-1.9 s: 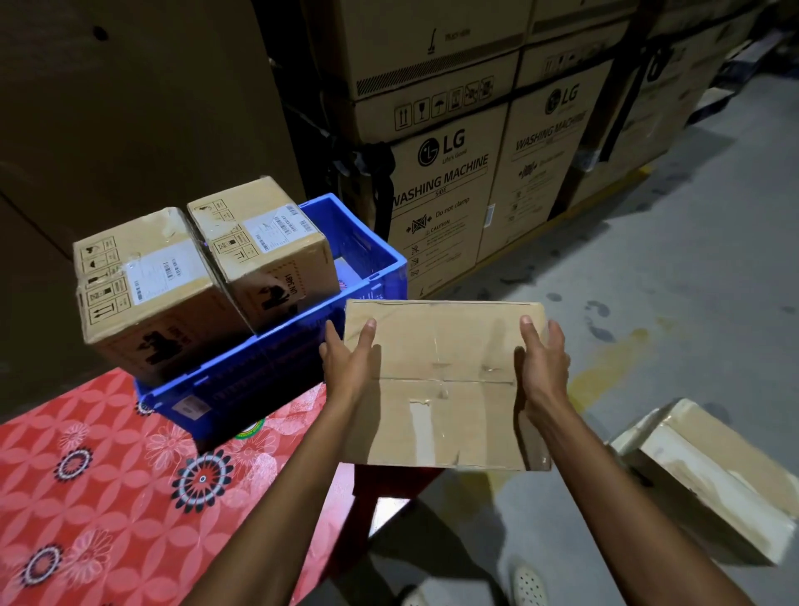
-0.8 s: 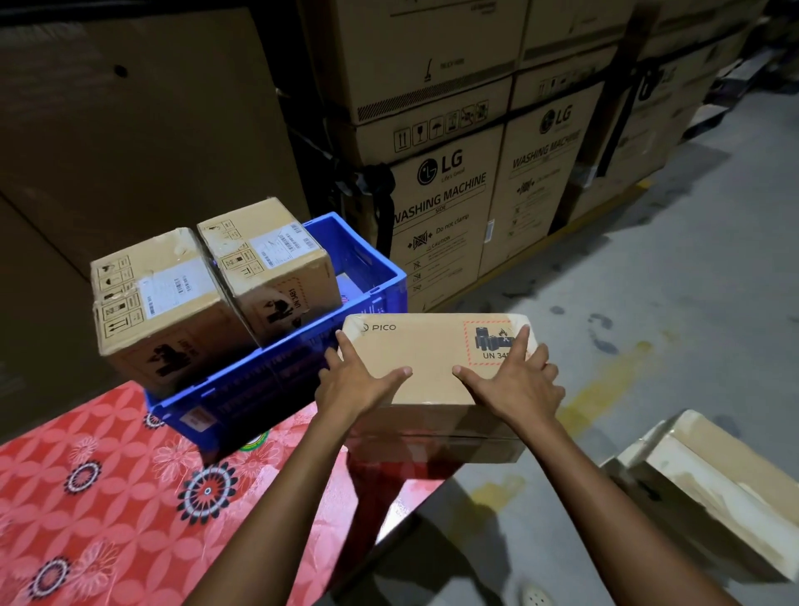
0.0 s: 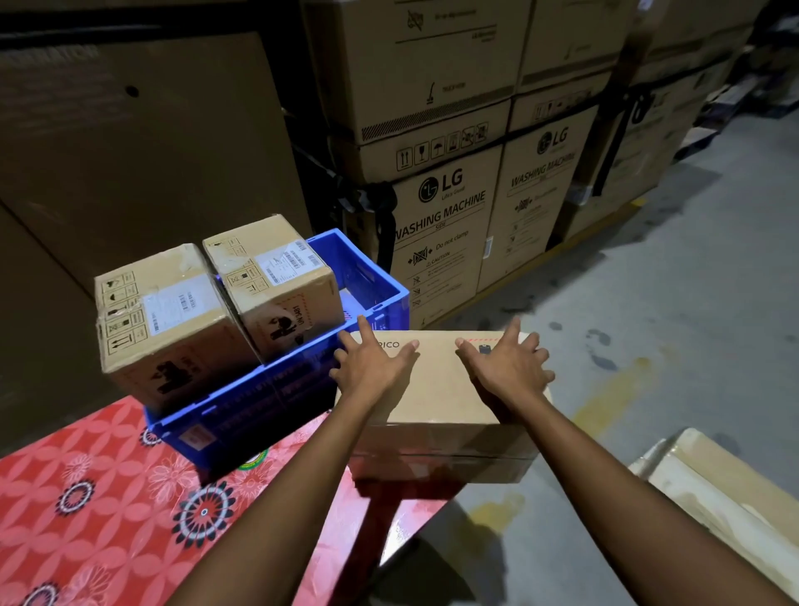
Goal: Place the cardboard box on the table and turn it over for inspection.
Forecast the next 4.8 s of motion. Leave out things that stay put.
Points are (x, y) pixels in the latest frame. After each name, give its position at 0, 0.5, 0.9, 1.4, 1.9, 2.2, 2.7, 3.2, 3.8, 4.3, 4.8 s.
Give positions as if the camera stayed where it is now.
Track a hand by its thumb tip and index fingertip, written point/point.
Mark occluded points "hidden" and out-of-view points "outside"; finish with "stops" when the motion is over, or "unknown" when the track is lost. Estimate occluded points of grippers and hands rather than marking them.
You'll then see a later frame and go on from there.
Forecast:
brown PICO cardboard box: (442, 402) (444, 403) (447, 418) (454, 425) (452, 431) (451, 429) (449, 431) (449, 428) (459, 433) (463, 406) (463, 364)
left hand: (417, 343)/(359, 316) (419, 350)/(371, 331) (405, 375)/(366, 355) (394, 420)/(373, 426) (418, 442)/(365, 407) (430, 445)/(371, 395) (429, 422)/(367, 377) (423, 377)/(363, 357) (417, 359)/(357, 360) (391, 373)/(357, 386) (403, 421)/(386, 416)
right hand: (462, 339)/(521, 319) (462, 346)/(510, 327) (487, 374)/(518, 354) (513, 423)/(528, 437) (480, 442)/(518, 425) (465, 445)/(516, 412) (467, 416)/(519, 390) (461, 380)/(519, 366) (508, 358)/(554, 358) (533, 386)/(572, 400) (494, 336)/(515, 303)

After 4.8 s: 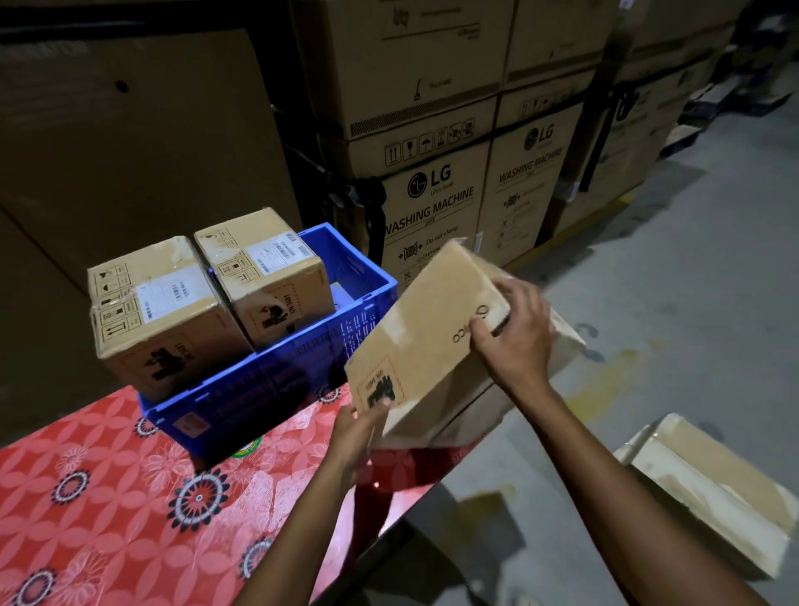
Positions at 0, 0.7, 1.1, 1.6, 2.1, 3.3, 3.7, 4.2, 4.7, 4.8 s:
brown PICO cardboard box: (447, 346) (435, 377) (431, 380) (431, 383) (433, 380) (453, 377) (447, 387) (446, 385) stops
left hand: (391, 403)/(375, 400) (393, 357)/(373, 331) (411, 372)/(408, 352) (408, 337)/(397, 324) (412, 311)/(408, 313) (413, 332)/(416, 335) (427, 399)/(428, 368) (429, 351)/(423, 343) (434, 326)/(420, 316) (438, 321)/(425, 310)
right hand: (475, 317)/(494, 286) (465, 362)/(479, 325) (454, 372)/(457, 344) (448, 333)/(455, 323) (432, 305)/(445, 307) (522, 329)/(500, 354) (461, 393)/(479, 379) (456, 347)/(469, 350) (456, 329)/(461, 334) (459, 318)/(462, 330)

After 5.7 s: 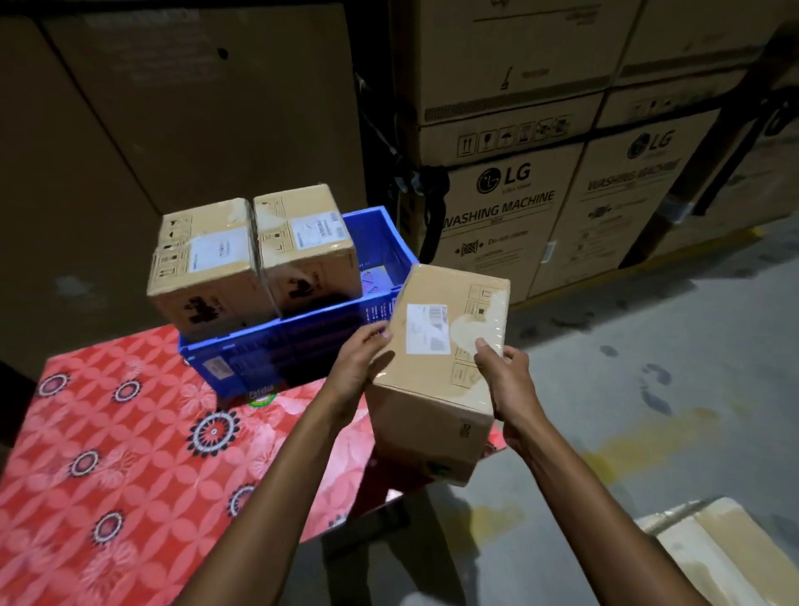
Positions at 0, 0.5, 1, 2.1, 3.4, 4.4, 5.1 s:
brown PICO cardboard box: (437, 370) (415, 374) (412, 371) (419, 370) (402, 480) (400, 501) (190, 487)
left hand: (392, 335)/(400, 328) (400, 350)/(390, 324) (395, 357)/(396, 318) (424, 296)/(414, 293) (350, 339)/(359, 365) (305, 389)/(345, 413) (135, 473)/(149, 436)
right hand: (470, 336)/(483, 347) (441, 355)/(454, 344) (439, 367)/(472, 350) (449, 304)/(476, 315) (514, 394)/(501, 404) (500, 400)/(459, 409) (270, 397)/(287, 397)

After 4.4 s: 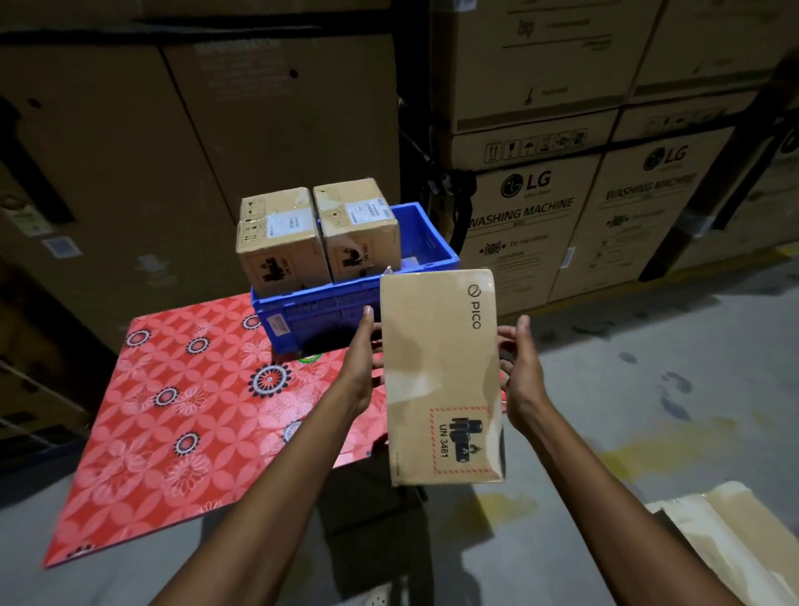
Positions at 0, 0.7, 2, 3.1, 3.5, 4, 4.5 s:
brown PICO cardboard box: (442, 376) (301, 347) (109, 298) (138, 307) (148, 297) (142, 297) (107, 292)
left hand: (369, 308)/(396, 332) (263, 337)/(264, 325) (94, 261)/(92, 272) (127, 348)/(102, 318) (128, 332)/(111, 304) (124, 325)/(109, 307) (147, 269)/(143, 243)
right hand: (518, 311)/(485, 332) (349, 303)/(356, 312) (130, 259)/(168, 257) (169, 332)/(188, 294) (201, 325)/(192, 286) (198, 319)/(190, 288) (171, 269)/(194, 232)

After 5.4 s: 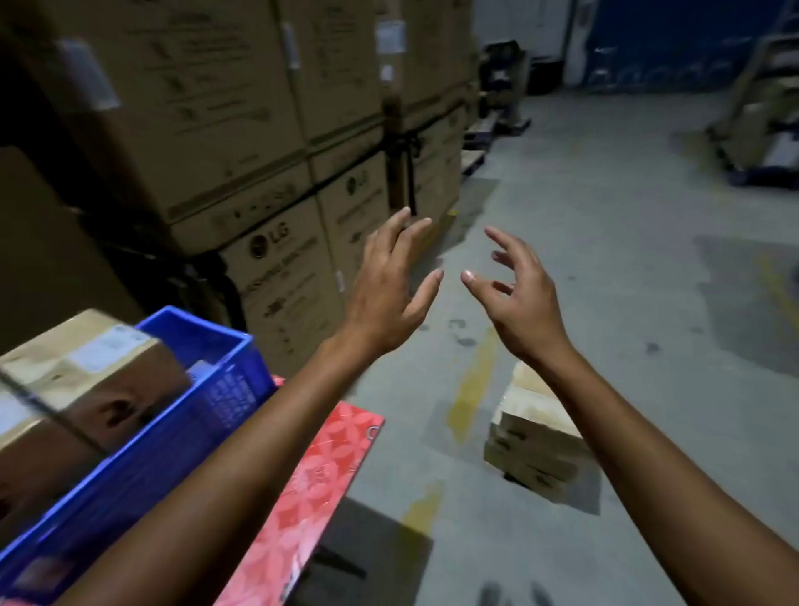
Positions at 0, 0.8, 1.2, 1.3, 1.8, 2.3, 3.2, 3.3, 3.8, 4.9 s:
brown cardboard box with torn white patches: (543, 410) (543, 410) (543, 410) (543, 410) (560, 410) (573, 396) (408, 371) (375, 387) (281, 471) (285, 472)
left hand: (451, 273)/(437, 230) (528, 308)/(531, 315) (522, 322)/(525, 333) (522, 335)/(524, 348) (518, 386)/(514, 399) (523, 336)/(524, 356) (327, 344)/(329, 337) (291, 366)/(294, 357) (176, 473)/(166, 459) (221, 475)/(143, 450)
right hand: (479, 271)/(499, 230) (663, 346)/(651, 355) (630, 370)/(623, 379) (627, 380)/(617, 386) (615, 414)/(603, 426) (648, 366)/(633, 374) (464, 308)/(465, 316) (425, 316)/(430, 322) (304, 421)/(322, 399) (274, 451)/(346, 393)

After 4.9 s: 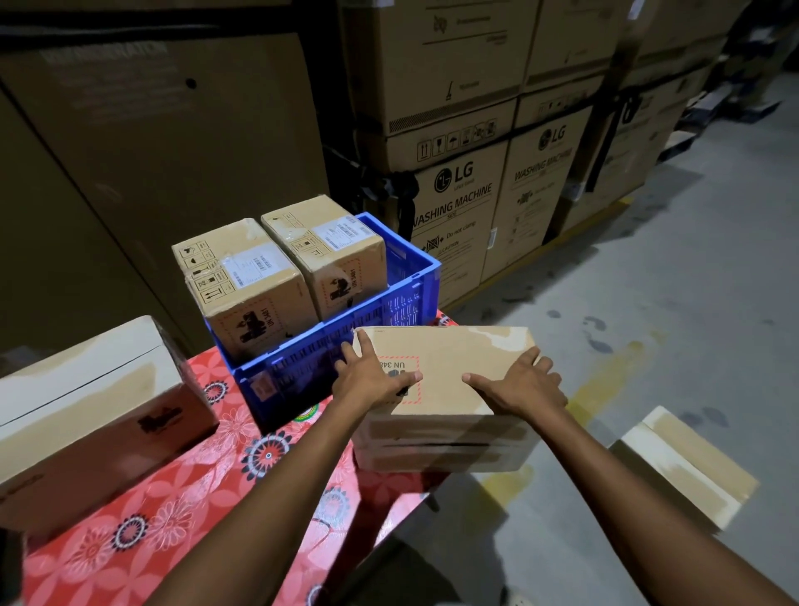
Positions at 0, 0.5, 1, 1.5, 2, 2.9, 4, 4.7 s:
left hand: (417, 375)/(357, 327) (410, 334)/(352, 317) (413, 339)/(361, 324) (388, 345)/(360, 352) (376, 412)/(351, 411) (418, 418)/(363, 370) (420, 362)/(354, 344) (387, 337)/(362, 337)
right hand: (467, 373)/(541, 347) (474, 336)/(540, 335) (474, 339)/(534, 339) (501, 360)/(550, 337) (503, 418)/(516, 431) (454, 417)/(510, 384) (460, 356)/(523, 357) (517, 346)/(551, 341)

